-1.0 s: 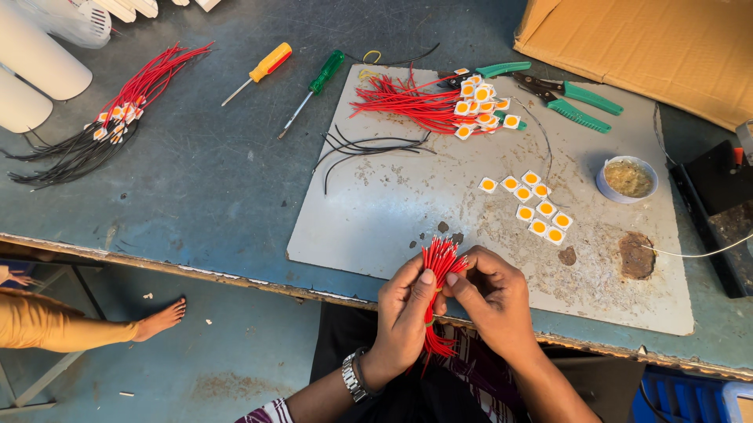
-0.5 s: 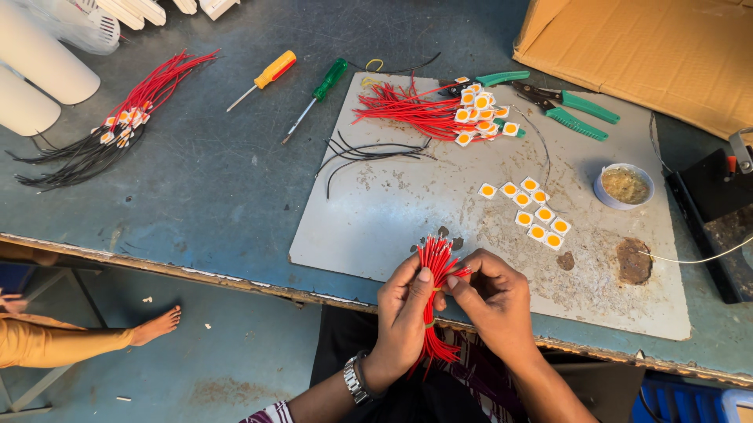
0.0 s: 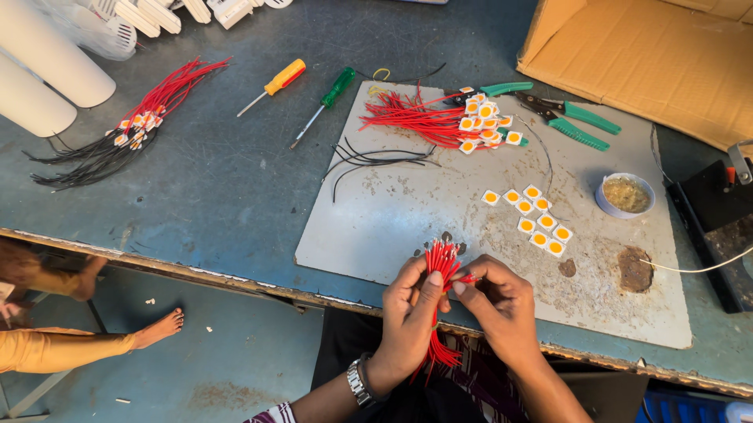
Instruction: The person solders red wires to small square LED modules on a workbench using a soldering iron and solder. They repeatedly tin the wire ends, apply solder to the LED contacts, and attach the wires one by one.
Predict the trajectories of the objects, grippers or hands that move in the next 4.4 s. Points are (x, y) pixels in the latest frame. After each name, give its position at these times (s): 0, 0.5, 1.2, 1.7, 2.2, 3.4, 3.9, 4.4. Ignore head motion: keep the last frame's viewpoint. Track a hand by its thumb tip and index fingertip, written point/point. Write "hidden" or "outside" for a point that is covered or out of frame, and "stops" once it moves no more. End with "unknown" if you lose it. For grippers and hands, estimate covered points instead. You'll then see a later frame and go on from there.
bundle of red wires: (438, 301) (438, 302) (437, 303) (437, 303) (438, 308) (427, 309) (417, 316) (420, 328)
left hand: (437, 275)/(451, 262) (440, 281)/(446, 273) (448, 294)/(448, 283) (444, 294)/(450, 283) (448, 309)/(446, 276) (433, 282)/(427, 252) (415, 269)/(404, 241) (434, 287)/(428, 246)
right hand: (459, 286)/(459, 285) (449, 288)/(453, 287) (454, 290)/(451, 286) (452, 290)/(451, 286) (453, 291)/(451, 291) (443, 287)/(446, 287) (436, 305)/(439, 291) (443, 314)/(440, 298)

